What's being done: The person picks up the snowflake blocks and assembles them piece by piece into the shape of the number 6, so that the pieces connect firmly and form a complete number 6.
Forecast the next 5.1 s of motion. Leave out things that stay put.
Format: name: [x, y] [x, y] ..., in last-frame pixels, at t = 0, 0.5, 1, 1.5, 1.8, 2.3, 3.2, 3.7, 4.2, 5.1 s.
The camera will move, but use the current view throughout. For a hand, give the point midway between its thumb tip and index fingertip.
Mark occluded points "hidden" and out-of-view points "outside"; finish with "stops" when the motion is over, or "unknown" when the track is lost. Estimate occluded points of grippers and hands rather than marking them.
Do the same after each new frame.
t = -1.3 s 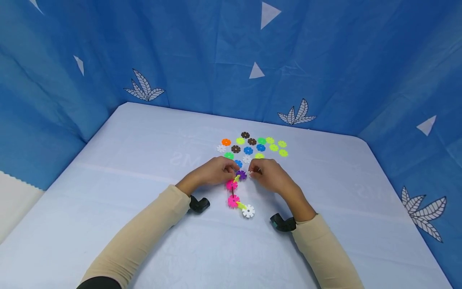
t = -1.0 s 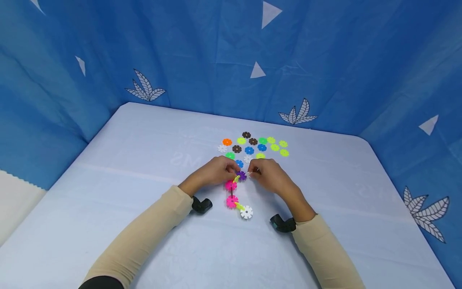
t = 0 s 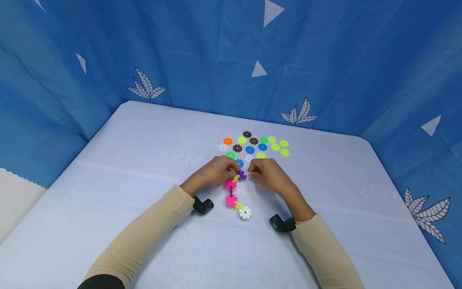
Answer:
white snowflake block: [248, 158] [248, 158] [248, 158] [250, 163] [252, 169] [259, 173] [253, 176] stops
lime snowflake block: [261, 156] [261, 156] [261, 156] [261, 156] [261, 156] [261, 156] [261, 156] [261, 156] [262, 157] [262, 166]
right hand: [249, 177] [248, 176] [252, 166] [254, 170] [256, 173] [261, 172] [254, 174] [253, 176] [258, 162] [265, 169]

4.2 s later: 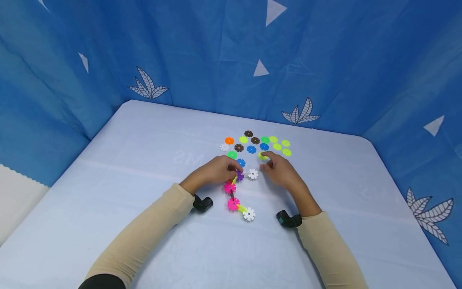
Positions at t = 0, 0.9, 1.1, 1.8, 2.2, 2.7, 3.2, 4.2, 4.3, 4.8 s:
multicolored snowflake block chain: [234, 197] [235, 198] [235, 197] [235, 192] [240, 195] [241, 197] [244, 199] stops
lime snowflake block: [263, 157] [264, 166] [263, 167] [260, 169] [258, 169] [259, 170] [258, 171] stops
right hand: [260, 161] [267, 168] [267, 169] [264, 173] [261, 174] [262, 175] [260, 177] [259, 176] stops

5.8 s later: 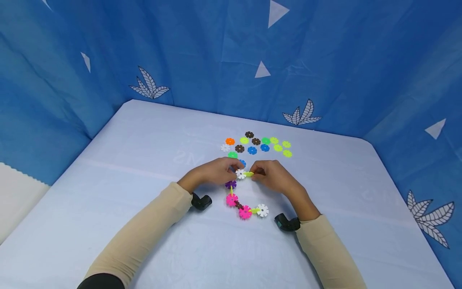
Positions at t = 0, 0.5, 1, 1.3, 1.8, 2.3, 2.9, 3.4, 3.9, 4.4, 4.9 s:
blue snowflake block: [243, 163] [243, 163] [243, 163] [241, 167] [242, 169] [254, 173] stops
right hand: [250, 178] [249, 169] [245, 164] [245, 168] [242, 170] [256, 174] [256, 174] [255, 175] [255, 175] [266, 164] [290, 154]

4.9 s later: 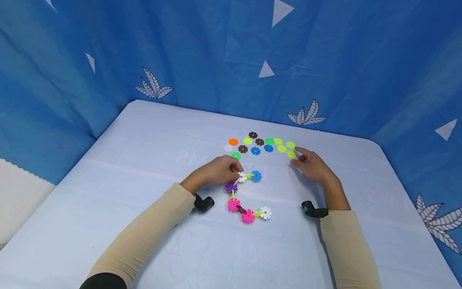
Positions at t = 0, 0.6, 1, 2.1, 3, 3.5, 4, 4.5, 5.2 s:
multicolored snowflake block chain: [241, 210] [242, 210] [242, 208] [251, 208] [254, 210] stops
white snowflake block: [236, 182] [236, 182] [236, 181] [237, 183] [237, 187] [237, 187] [237, 188] [234, 191] [234, 192]
white snowflake block: [242, 177] [241, 177] [241, 175] [240, 176] [240, 180] [240, 181] [238, 183] stops
lime snowflake block: [249, 176] [249, 176] [249, 175] [245, 172] [245, 175] [245, 175] [243, 176] [241, 179] [240, 179]
blue snowflake block: [256, 176] [256, 176] [255, 174] [251, 170] [250, 171] [250, 173] [248, 172] stops
lime snowflake block: [291, 154] [290, 164] [281, 170] [258, 172] [258, 173] [258, 173] [256, 173] stops
right hand: [295, 155] [293, 165] [283, 171] [260, 174] [261, 178] [260, 178] [258, 177] [253, 179] [278, 166]

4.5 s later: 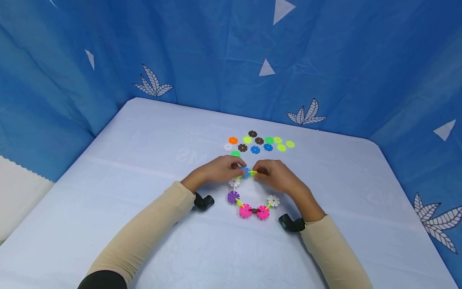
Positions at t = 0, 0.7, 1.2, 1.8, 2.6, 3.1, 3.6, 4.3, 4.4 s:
lime snowflake block: [282, 148] [282, 148] [281, 147] [279, 161] [259, 174] stops
right hand: [253, 178] [278, 165] [284, 148] [281, 162] [260, 171] [258, 172] [258, 173] [271, 164] [280, 158]

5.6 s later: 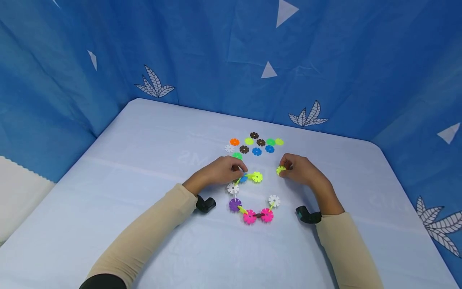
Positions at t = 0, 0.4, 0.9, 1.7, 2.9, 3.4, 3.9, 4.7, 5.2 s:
white snowflake block: [234, 197] [234, 197] [233, 199] [235, 202] [237, 206] stops
white snowflake block: [233, 188] [232, 189] [232, 190] [232, 193] [233, 198] stops
lime snowflake block: [281, 170] [269, 180] [263, 182] [261, 181] stops
right hand: [281, 172] [271, 183] [266, 187] [263, 186] [260, 184] [268, 183] [268, 182] [275, 168] [271, 153]

